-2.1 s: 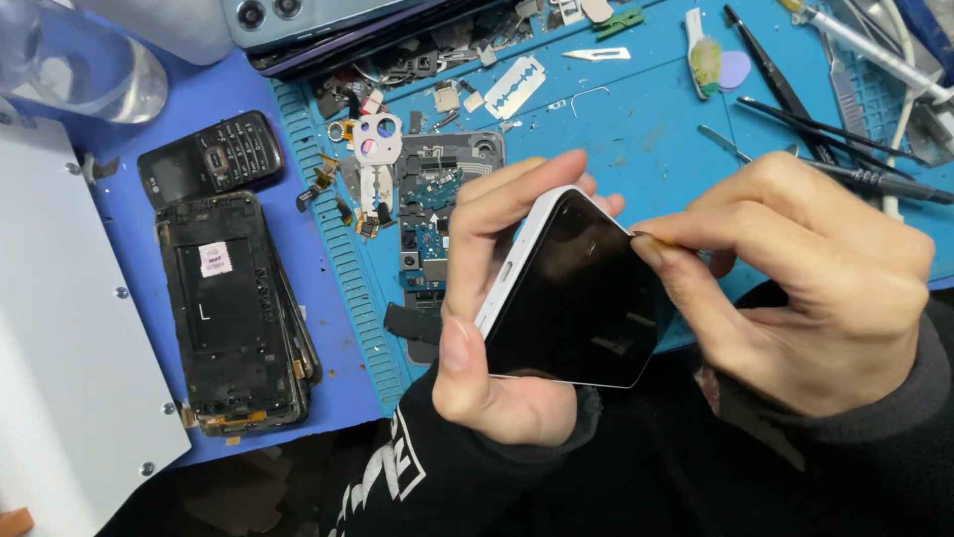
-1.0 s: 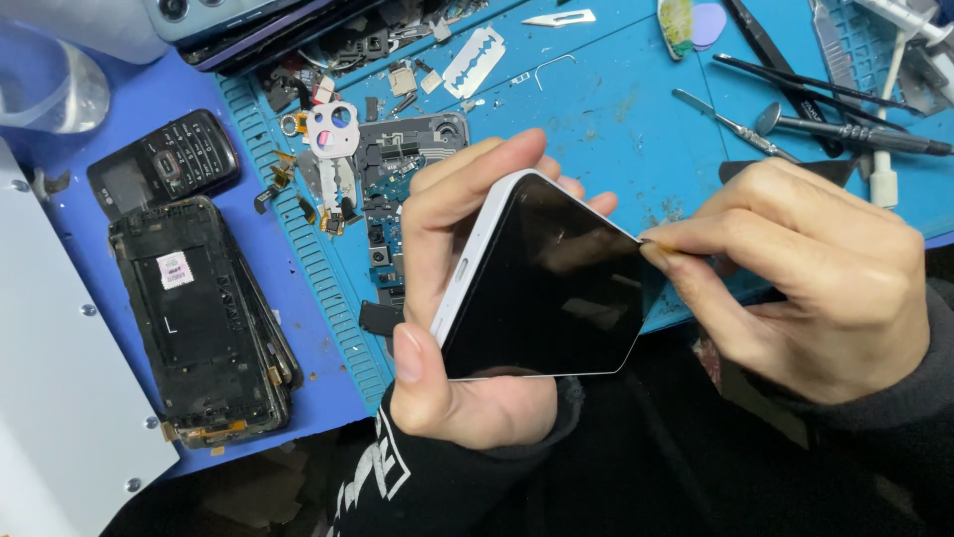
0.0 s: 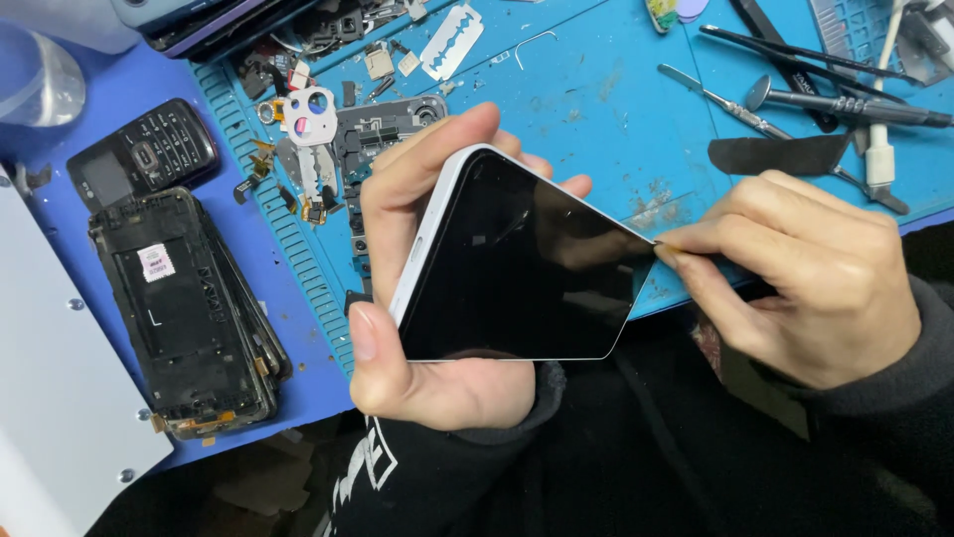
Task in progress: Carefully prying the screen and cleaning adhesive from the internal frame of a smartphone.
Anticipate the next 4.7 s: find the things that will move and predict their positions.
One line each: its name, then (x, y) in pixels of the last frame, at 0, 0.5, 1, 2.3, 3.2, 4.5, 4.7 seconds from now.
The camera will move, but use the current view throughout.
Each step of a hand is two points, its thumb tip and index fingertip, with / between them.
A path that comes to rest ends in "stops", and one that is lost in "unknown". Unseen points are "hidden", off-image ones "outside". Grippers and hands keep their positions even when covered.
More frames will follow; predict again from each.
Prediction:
white smartphone with black screen: (519, 261) (519, 261) (503, 259) (444, 278) (454, 272) (467, 272) (475, 277)
razor blade with yellow tape: (663, 245) (665, 249) (696, 241) (584, 167) (594, 154) (596, 178) (613, 183)
left hand: (357, 318)/(471, 158) (361, 318)/(479, 159) (331, 296)/(459, 159) (309, 351)/(494, 141) (329, 319)/(492, 140) (332, 305)/(492, 141) (341, 315)/(502, 145)
right hand: (683, 261)/(679, 241) (679, 258)/(681, 238) (695, 239)/(691, 206) (575, 171)/(581, 152) (566, 146)/(583, 145) (569, 161)/(589, 164) (587, 172)/(602, 167)

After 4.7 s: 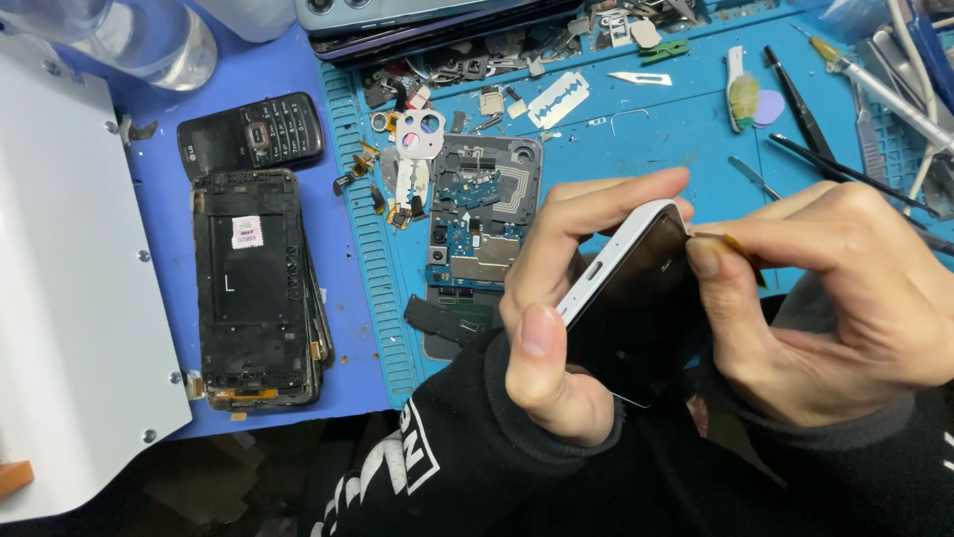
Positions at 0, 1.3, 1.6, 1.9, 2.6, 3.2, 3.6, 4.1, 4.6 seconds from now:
white smartphone with black screen: (634, 301) (631, 288) (635, 284) (644, 282) (631, 277) (632, 277) (644, 286) (639, 283) (636, 287)
razor blade with yellow tape: (730, 248) (708, 267) (716, 277) (723, 290) (731, 313) (777, 265) (733, 177) (739, 184) (727, 195)
left hand: (540, 308)/(652, 196) (521, 265)/(630, 186) (522, 261)/(625, 191) (522, 255)/(623, 188) (512, 261)/(606, 181) (508, 254)/(608, 171) (545, 285)/(668, 169) (551, 289)/(665, 174) (556, 291)/(666, 176)
right hand: (706, 234)/(725, 233) (708, 266)/(723, 257) (720, 281)/(733, 267) (730, 297)/(740, 282) (738, 325)/(746, 305) (762, 259)/(774, 248) (731, 192)/(739, 187) (733, 200)/(743, 209) (711, 195)/(737, 208)

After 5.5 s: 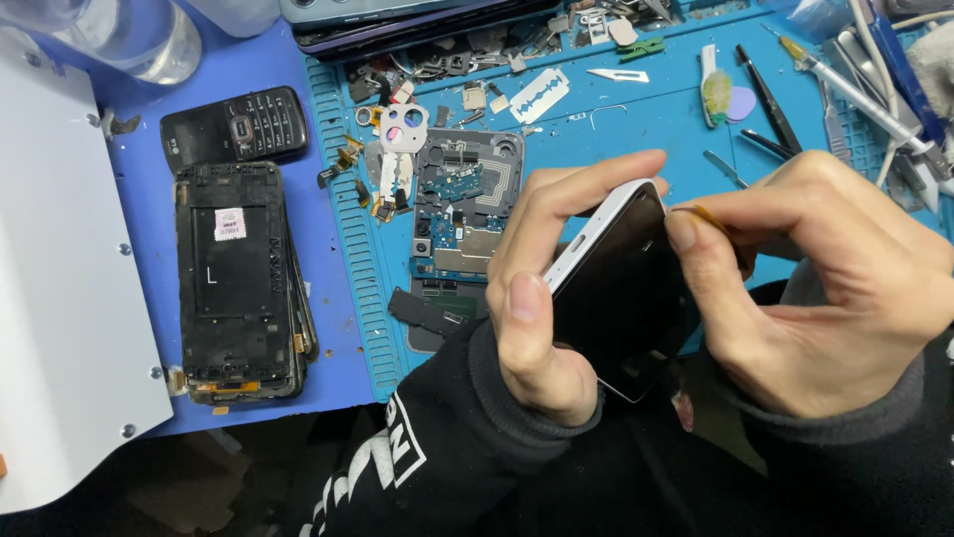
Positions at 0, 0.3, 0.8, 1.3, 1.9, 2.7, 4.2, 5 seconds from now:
white smartphone with black screen: (622, 289) (624, 289) (625, 289) (627, 284) (623, 280) (607, 273) (598, 271) (602, 283)
razor blade with yellow tape: (701, 216) (702, 228) (699, 249) (702, 264) (707, 292) (713, 309) (686, 198) (686, 198)
flat black pry tool: (806, 241) (806, 241) (806, 241) (806, 241) (806, 241) (806, 241) (793, 242) (689, 266)
left hand: (533, 277)/(635, 173) (533, 278)/(632, 177) (530, 275)/(633, 184) (524, 265)/(633, 183) (500, 264)/(612, 180) (488, 240)/(586, 173) (485, 244)/(584, 163) (491, 287)/(586, 196)
right hand: (687, 215)/(700, 206) (688, 223)/(704, 214) (694, 250)/(705, 239) (701, 270)/(714, 255) (712, 300)/(722, 288) (714, 311)/(727, 308) (763, 257)/(788, 213) (693, 258)/(706, 247)

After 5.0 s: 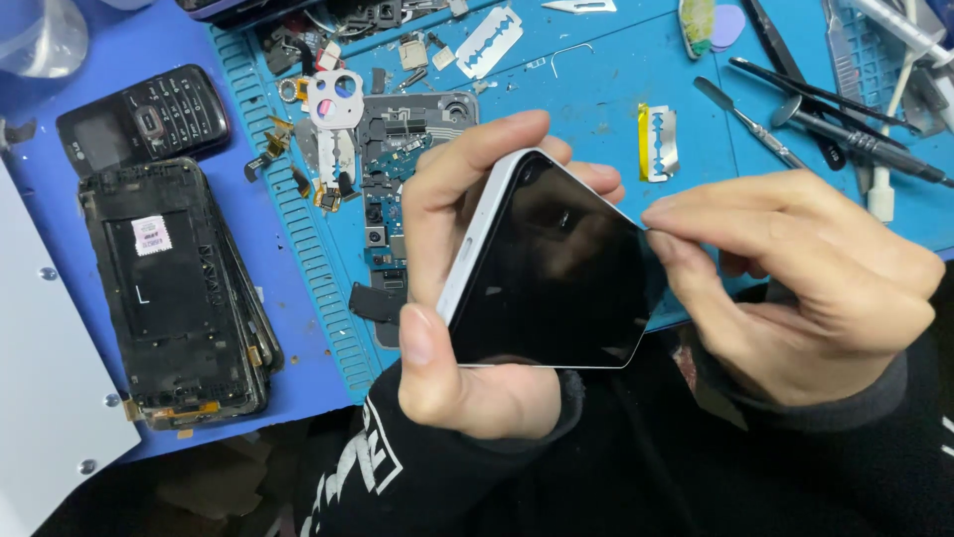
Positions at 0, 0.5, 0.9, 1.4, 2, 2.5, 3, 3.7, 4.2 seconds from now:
white smartphone with black screen: (547, 268) (543, 283) (542, 284) (537, 283) (532, 284) (546, 341) (554, 348) (533, 258) (544, 265)
flat black pry tool: (656, 228) (640, 226) (639, 231) (708, 267) hidden hidden hidden (703, 286) (755, 266)
left hand: (408, 295)/(526, 164) (408, 330)/(521, 171) (423, 338)/(539, 169) (421, 331)/(538, 164) (403, 336)/(523, 176) (408, 354)/(531, 155) (401, 357)/(532, 165) (376, 292)/(460, 154) (399, 300)/(460, 169)
right hand: (659, 219)/(670, 207) (650, 242)/(654, 206) (646, 259)/(656, 217) (640, 275)/(633, 235) (633, 239)/(641, 218) (646, 263)/(657, 243) (654, 281)/(668, 252) (667, 255)/(680, 240) (705, 243)/(718, 224)

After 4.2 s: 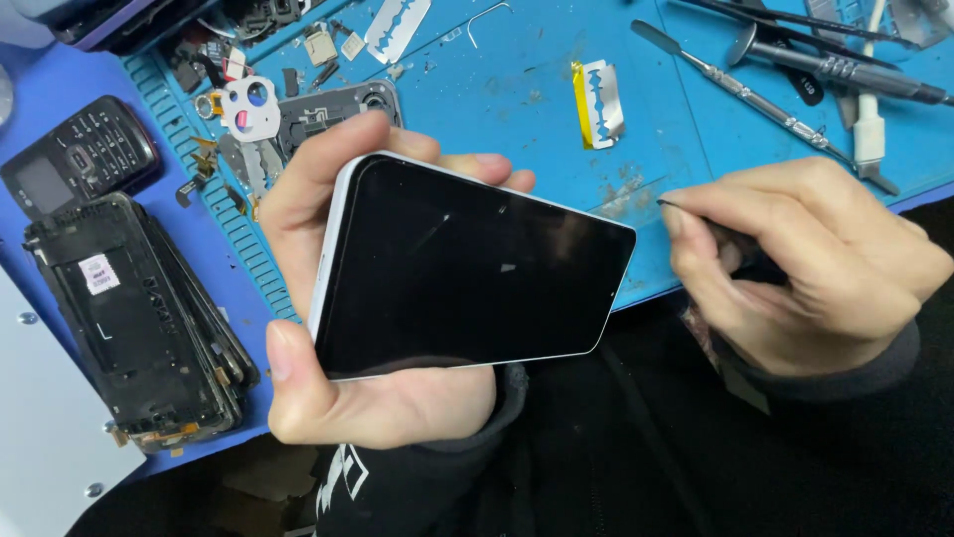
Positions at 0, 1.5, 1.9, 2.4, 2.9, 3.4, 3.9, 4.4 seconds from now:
white smartphone with black screen: (467, 268) (406, 297) (419, 302) (412, 294) (415, 290) (432, 289) (424, 291) (419, 298)
flat black pry tool: (726, 239) (601, 265) (590, 278) hidden hidden hidden hidden hidden
left hand: (280, 337)/(370, 168) (264, 357)/(404, 172) (276, 352)/(419, 164) (269, 352)/(406, 179) (265, 341)/(405, 176) (255, 346)/(408, 176) (260, 360)/(397, 164) (266, 355)/(412, 181)
right hand: (677, 211)/(685, 190) (549, 230)/(545, 206) (560, 243)/(551, 220) (559, 220)/(551, 219) (581, 224)/(577, 218) (605, 229)/(606, 211) (586, 239)/(586, 218) (571, 226)/(570, 217)

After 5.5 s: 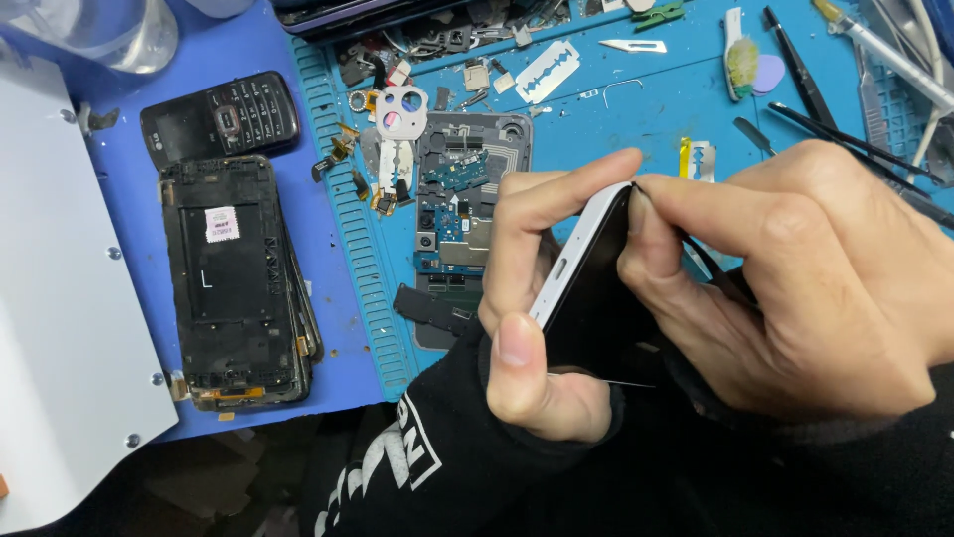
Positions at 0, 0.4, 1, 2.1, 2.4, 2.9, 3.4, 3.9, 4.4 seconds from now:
white smartphone with black screen: (596, 286) (593, 287) (631, 289) (628, 281) (623, 281) (594, 288) (582, 301) (588, 359) (595, 361)
flat black pry tool: (713, 268) (704, 276) (812, 281) (712, 261) (731, 287) (698, 283) (698, 283) (685, 302) (702, 318)
left hand: (516, 318)/(609, 175) (517, 311)/(604, 171) (493, 319)/(598, 186) (505, 300)/(574, 184) (510, 300)/(588, 176) (496, 320)/(590, 183) (491, 342)/(581, 184) (497, 378)/(583, 193) (480, 362)/(585, 195)
right hand: (681, 226)/(673, 191) (649, 224)/(669, 194) (765, 266)/(777, 231) (703, 259)/(726, 252) (689, 260)/(714, 243) (629, 222)/(674, 211) (614, 214)/(653, 188) (622, 243)/(661, 221) (656, 262)/(676, 255)

